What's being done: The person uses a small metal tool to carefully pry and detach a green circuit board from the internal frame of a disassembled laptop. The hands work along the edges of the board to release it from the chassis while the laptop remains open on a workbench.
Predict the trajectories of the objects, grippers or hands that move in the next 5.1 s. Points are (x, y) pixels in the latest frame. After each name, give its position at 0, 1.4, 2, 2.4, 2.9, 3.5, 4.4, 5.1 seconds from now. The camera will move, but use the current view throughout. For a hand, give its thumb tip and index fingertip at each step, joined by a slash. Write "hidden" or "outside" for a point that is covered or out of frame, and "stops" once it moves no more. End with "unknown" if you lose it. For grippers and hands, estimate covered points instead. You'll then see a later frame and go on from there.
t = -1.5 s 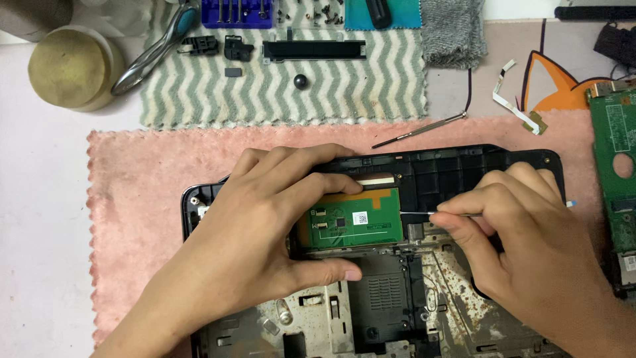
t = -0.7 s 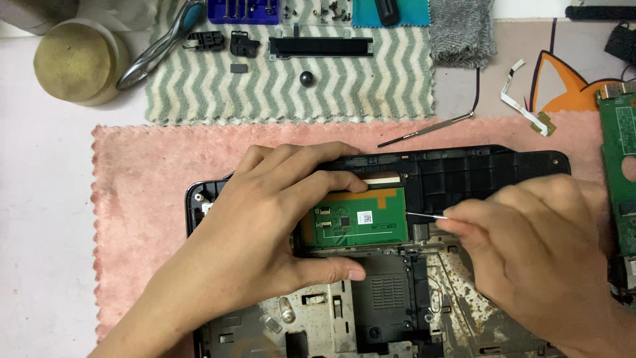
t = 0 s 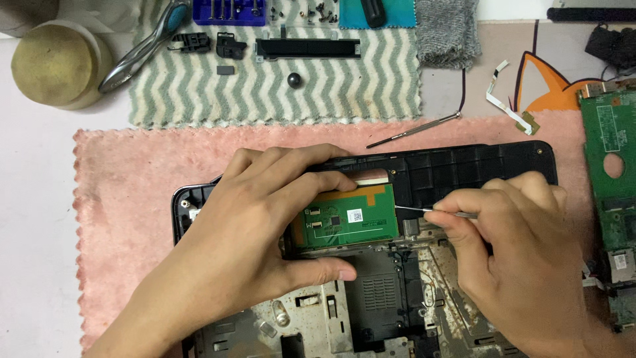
small silver precision screwdriver: (437, 211) (438, 210) (438, 205) (439, 201) (439, 196) (439, 188) (438, 187) (438, 180)
right hand: (436, 221)/(446, 214) (435, 219)/(448, 214) (436, 209)/(450, 209) (436, 209)/(445, 202) (440, 202)/(441, 207) (436, 195)/(442, 198) (447, 196)/(446, 188) (444, 183)/(448, 191)

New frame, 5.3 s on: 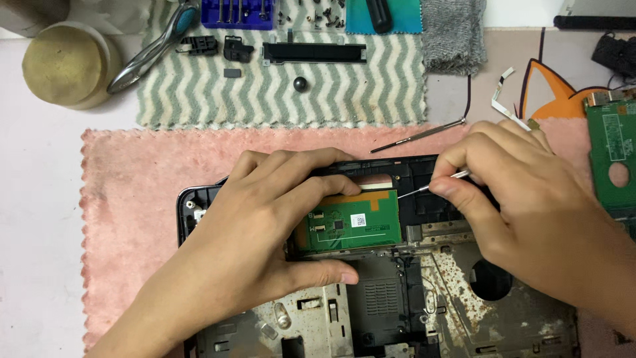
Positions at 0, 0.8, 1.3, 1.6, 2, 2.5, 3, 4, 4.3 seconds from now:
small silver precision screwdriver: (438, 184) (440, 190) (439, 189) (440, 189) (443, 188) (449, 189) stops
left hand: (362, 287)/(354, 197) (361, 285)/(354, 199) (360, 285)/(352, 198) (360, 285)/(353, 199) (363, 285)/(356, 199) (435, 270)/(420, 192) (373, 210)/(419, 203) (382, 201)/(411, 204) (381, 202)/(411, 201)
right hand: (449, 184)/(450, 191) (453, 204)/(439, 187) (451, 200)/(416, 152) (451, 201)/(415, 154) (456, 200)/(416, 153) (458, 203)/(430, 149) (458, 205)/(435, 151) (446, 217)/(432, 147) (446, 215)/(432, 143)

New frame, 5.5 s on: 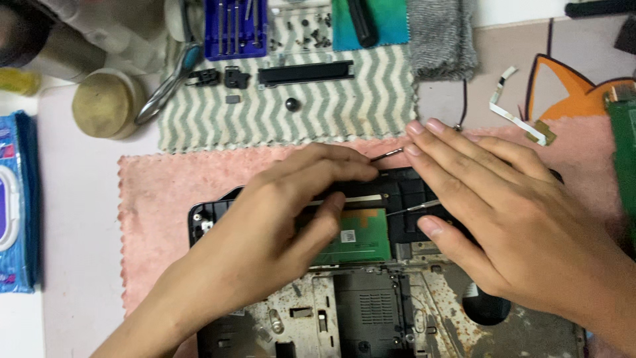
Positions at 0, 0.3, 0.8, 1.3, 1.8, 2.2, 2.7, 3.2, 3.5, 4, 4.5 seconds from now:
small silver precision screwdriver: (422, 206) (417, 204) (409, 201) (385, 190) (370, 179) (378, 179) (370, 182) (370, 183) (370, 183) (369, 184) (358, 186)
left hand: (338, 201)/(376, 180) (290, 218)/(301, 202) (317, 259)/(308, 231) (317, 258)/(309, 244) (314, 260)/(306, 249) (313, 259)/(308, 249) (317, 258)/(309, 247) (317, 256)/(308, 245) (314, 259)/(304, 248) (314, 256)/(310, 248) (313, 258)/(310, 250)
right hand: (425, 225)/(408, 152) (426, 220)/(401, 156) (406, 212)/(417, 198) (382, 202)/(393, 197) (360, 194)/(373, 198) (375, 196)/(389, 192) (361, 197)/(377, 187) (359, 196)/(386, 204) (352, 204)/(380, 194) (365, 198)/(390, 188) (352, 199)/(362, 201)

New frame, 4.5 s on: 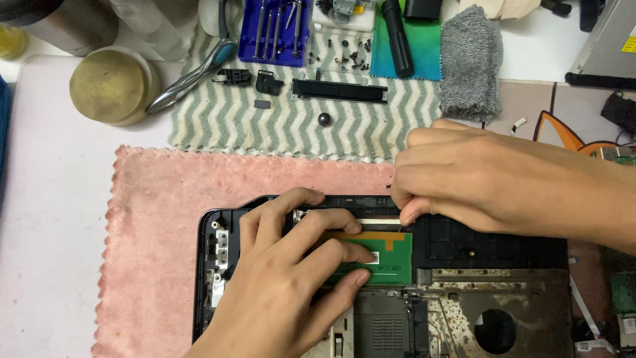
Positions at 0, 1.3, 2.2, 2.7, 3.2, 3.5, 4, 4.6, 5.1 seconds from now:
left hand: (365, 275)/(359, 266) (366, 273)/(363, 266) (366, 271)/(362, 264) (366, 272)/(363, 264) (364, 271)/(358, 264) (365, 271)/(359, 265) (362, 273)/(351, 232) stops

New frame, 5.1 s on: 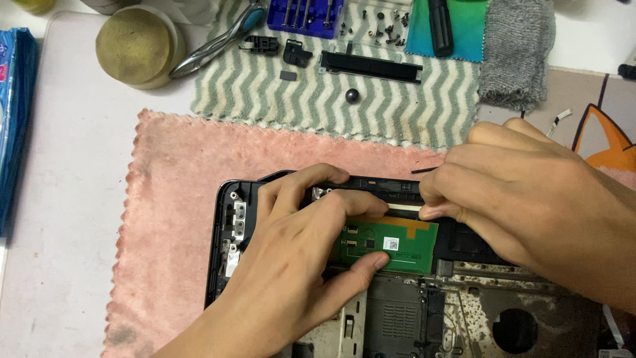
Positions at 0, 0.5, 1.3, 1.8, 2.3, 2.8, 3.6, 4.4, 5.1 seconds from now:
small silver precision screwdriver: hidden hidden (445, 191) (442, 188) (429, 189) stops
left hand: (384, 260)/(377, 217) (384, 259)/(376, 221) (382, 259)/(375, 222) (382, 258)/(375, 223) (383, 260)/(374, 226) (388, 261)/(379, 228) stops
right hand: (424, 214)/(440, 215) (427, 215)/(437, 211) (430, 205)/(440, 201) (423, 205)/(434, 200) (421, 204)/(430, 205) (418, 208)/(427, 213) (422, 205)/(429, 216) (417, 205)/(433, 200) (418, 204)/(429, 216)

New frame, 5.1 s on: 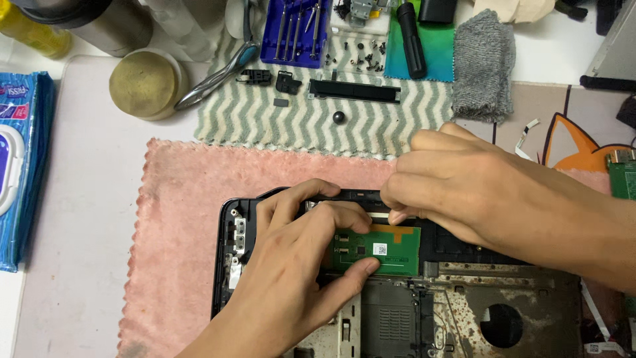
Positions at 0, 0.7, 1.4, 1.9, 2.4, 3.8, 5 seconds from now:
small silver precision screwdriver: (413, 199) (414, 200) (425, 229) (422, 227) (417, 235) (408, 221) (439, 229)
left hand: (374, 265)/(362, 236) (375, 264)/(363, 237) (364, 245)/(349, 222) (302, 250)/(287, 191) (304, 254)/(280, 210) (303, 247)/(279, 216) (304, 256)/(280, 210)
right hand: (397, 209)/(407, 220) (402, 218)/(409, 209) (441, 239)/(430, 230) (441, 236)/(422, 232) (425, 245)/(431, 246) (418, 212)/(420, 223) (461, 243)/(455, 233)

